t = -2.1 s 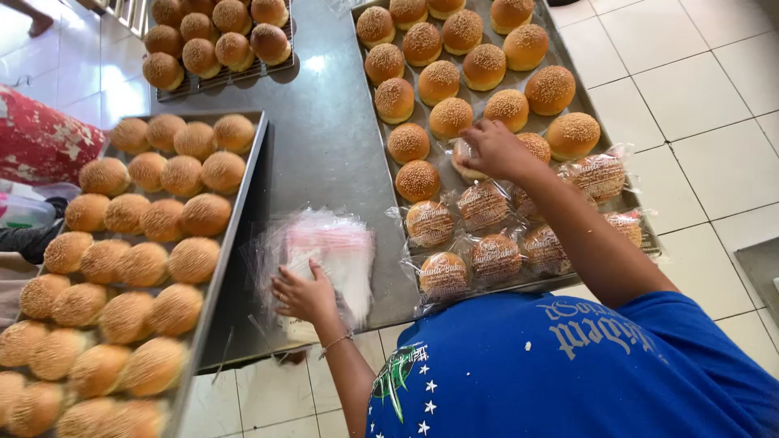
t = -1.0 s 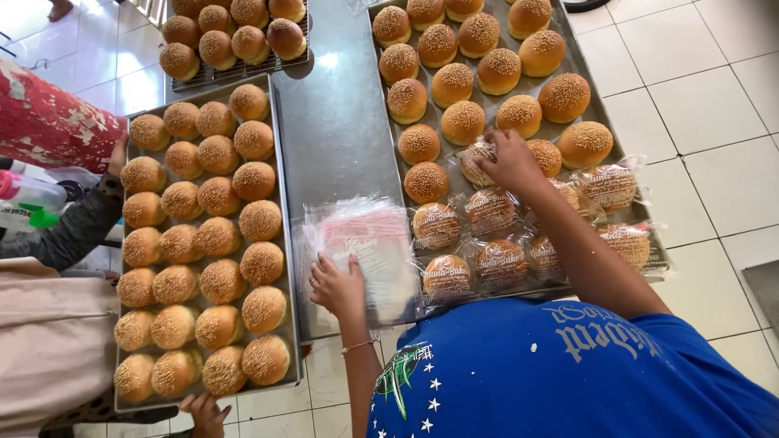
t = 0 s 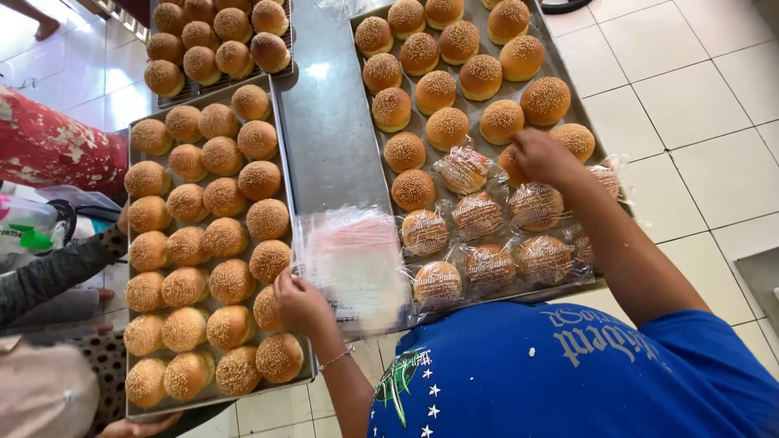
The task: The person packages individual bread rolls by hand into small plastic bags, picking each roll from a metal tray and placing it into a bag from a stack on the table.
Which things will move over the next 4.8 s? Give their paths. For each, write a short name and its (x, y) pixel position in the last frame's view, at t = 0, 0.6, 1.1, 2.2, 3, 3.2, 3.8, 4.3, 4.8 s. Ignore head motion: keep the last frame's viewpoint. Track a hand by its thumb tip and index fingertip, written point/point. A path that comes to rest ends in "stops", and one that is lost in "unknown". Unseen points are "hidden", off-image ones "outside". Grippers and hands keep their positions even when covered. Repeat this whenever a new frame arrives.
sesame bun: (519, 163) (526, 166) (420, 147) (417, 225) (429, 234) (432, 232) (405, 219) (414, 239) (415, 250)
clear printed plastic bag: (349, 266) (344, 270) (412, 252) (419, 241) (428, 238) (431, 236) (403, 225) (411, 246) (412, 256)
left hand: (294, 279)/(291, 274) (290, 255)/(286, 253) (418, 249)/(410, 231) (393, 217)/(401, 214) (393, 206)/(422, 203) (408, 209)/(420, 223) (368, 208)/(373, 217) (387, 217)/(389, 227) (416, 226)/(406, 234)
right hand: (513, 149)/(513, 143) (523, 178)/(522, 157) (423, 158)/(413, 106) (424, 219)/(407, 205) (427, 201)/(412, 191) (423, 203)/(422, 201) (420, 196)/(422, 158) (414, 186)/(408, 201) (413, 240)/(419, 240)

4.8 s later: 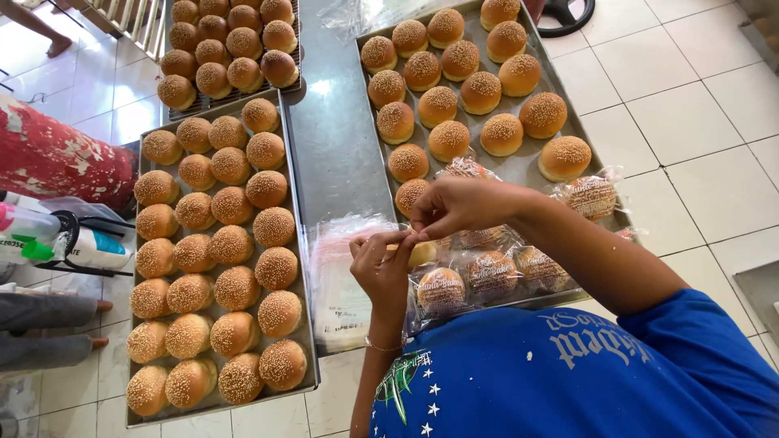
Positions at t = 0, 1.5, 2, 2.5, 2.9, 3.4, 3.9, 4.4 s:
sesame bun: (420, 249) (438, 244) (514, 141) (518, 172) stops
clear printed plastic bag: (420, 249) (438, 246) (514, 144) (518, 172) stops
sesame bun: (565, 158) (565, 158) (565, 158) (565, 162) (566, 165) (462, 168) (428, 211) (432, 214)
clear printed plastic bag: hidden (361, 273) (361, 273) (367, 279) (366, 280) (424, 254) (424, 273) (425, 274)
left hand: (420, 230)/(410, 237) (414, 259)/(405, 267) (352, 273)/(326, 269) (317, 272)/(315, 266) (346, 276)/(338, 279) (429, 251)/(408, 241) (423, 254)/(416, 245) (431, 260)/(425, 252)
right hand: (418, 242)/(423, 242) (438, 292)/(432, 251) (513, 149)/(525, 129) (560, 135)/(566, 130) (552, 162)/(567, 148) (442, 189)/(429, 144) (432, 197)/(408, 181) (431, 202)/(403, 190)

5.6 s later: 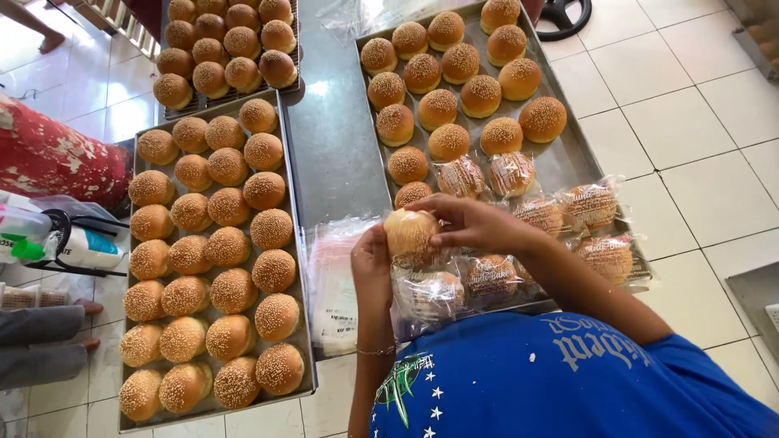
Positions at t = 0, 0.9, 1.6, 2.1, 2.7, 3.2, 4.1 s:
sesame bun: (411, 236) (420, 242) (430, 210) (413, 207) (410, 205) (400, 213) (410, 215)
clear printed plastic bag: (416, 265) (423, 251) (429, 210) (413, 205) (404, 204) (396, 207) (412, 211)
left hand: (377, 224)/(398, 236) (434, 256)/(421, 232) (388, 219)/(384, 207) (379, 216)/(405, 204) (385, 223)/(380, 206) (374, 222)/(375, 215) (423, 228)/(424, 216)
right hand: (430, 245)/(409, 216) (424, 229)/(421, 221) (459, 173)/(439, 184) (439, 226)/(430, 224) (455, 193)/(438, 185) (440, 206)/(426, 189) (439, 227)/(429, 191)

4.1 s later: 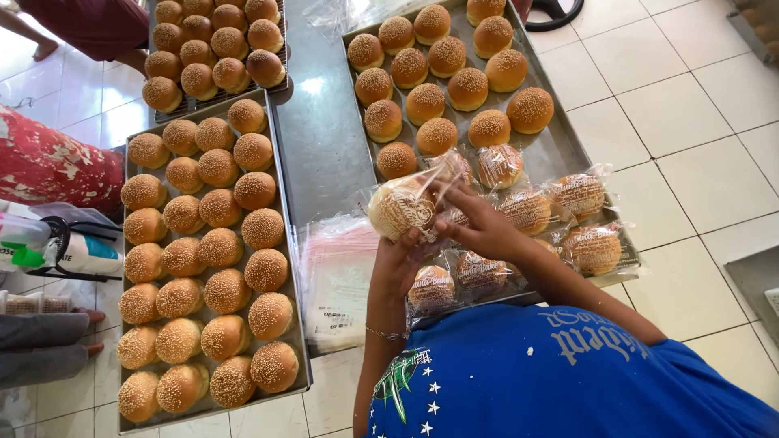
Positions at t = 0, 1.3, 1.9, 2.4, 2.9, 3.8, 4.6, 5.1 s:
sesame bun: (402, 211) (431, 209) (423, 231) (432, 226) (413, 219) (433, 244) (551, 149) (551, 148)
clear printed plastic bag: (405, 207) (431, 212) (425, 231) (432, 228) (413, 219) (430, 245) (551, 149) (551, 148)
left hand: (417, 224)/(418, 211) (392, 205)/(396, 201) (425, 214)/(420, 219) (418, 210)/(417, 217) (378, 204)/(381, 216) (393, 253)/(394, 253) (317, 274)/(316, 275) (324, 274)/(322, 275)
right hand: (432, 222)/(422, 186) (468, 184)/(443, 193) (425, 207)/(426, 218) (447, 198)/(437, 205) (451, 202)/(441, 187) (446, 258)/(445, 235) (545, 156)/(552, 142) (403, 197)/(420, 196)

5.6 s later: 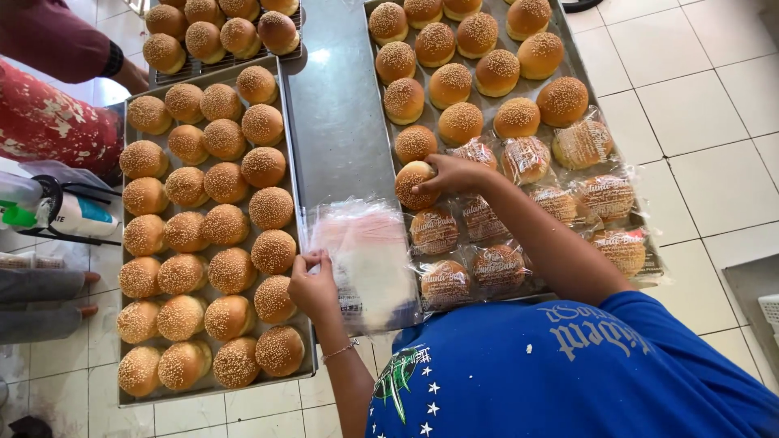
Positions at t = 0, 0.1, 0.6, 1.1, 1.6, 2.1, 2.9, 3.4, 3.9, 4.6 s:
sesame bun: (416, 185) (416, 175) (411, 190) (419, 206) (410, 226) (434, 248) (445, 271) (441, 243) (411, 241) (437, 257)
clear printed plastic bag: (364, 265) (364, 266) (401, 270) (417, 257) (413, 257) (432, 256) (445, 271) (437, 241) (412, 239) (437, 257)
left hand: (325, 253)/(319, 263) (329, 252)/(319, 259) (421, 259)/(393, 239) (417, 251)/(389, 219) (390, 235)/(375, 213) (397, 225)/(409, 212) (398, 210)/(411, 181) (373, 212)/(402, 195) (381, 214)/(389, 221) (442, 232)/(429, 236)
right hand: (413, 195)/(421, 172) (410, 185)/(417, 166) (413, 178)/(392, 159) (429, 193)/(395, 172) (441, 192)/(409, 188) (420, 217)/(419, 228) (416, 233)/(439, 247) (434, 193)/(442, 195) (470, 176)/(474, 189) (440, 238)/(442, 242)

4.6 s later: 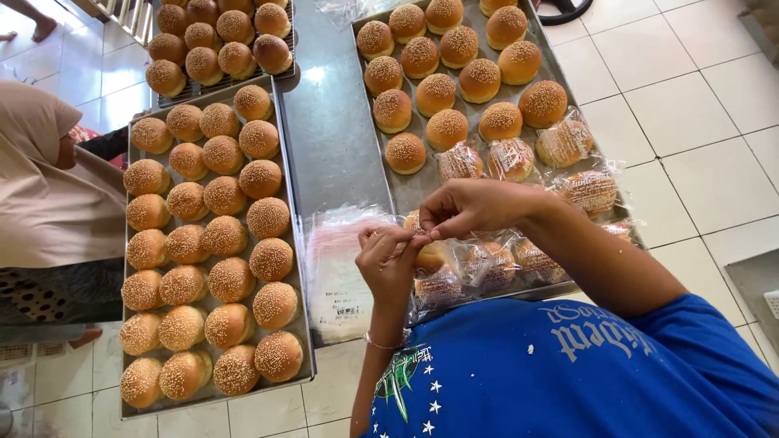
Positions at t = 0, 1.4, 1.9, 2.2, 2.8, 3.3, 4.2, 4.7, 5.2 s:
sesame bun: (426, 254) (411, 262) (402, 264) (402, 262) (427, 257) (422, 254) (413, 185) (411, 193) (420, 194)
clear printed plastic bag: (428, 257) (411, 262) (402, 264) (402, 262) (428, 258) (419, 256) (413, 185) (411, 193) (420, 194)
left hand: (433, 233)/(421, 238) (383, 271)/(384, 282) (361, 267)/(368, 288) (352, 264)/(359, 284) (394, 267)/(393, 290) (372, 262)/(381, 269) (314, 269)/(314, 268) (317, 270)/(314, 264) (340, 278)/(334, 275)
right hand: (431, 239)/(433, 243) (487, 243)/(482, 248) (419, 255)/(424, 246) (416, 233)/(414, 234) (462, 250)/(472, 264) (428, 269)/(430, 238) (405, 200)/(426, 159) (437, 189)/(400, 170) (549, 71)/(565, 82)

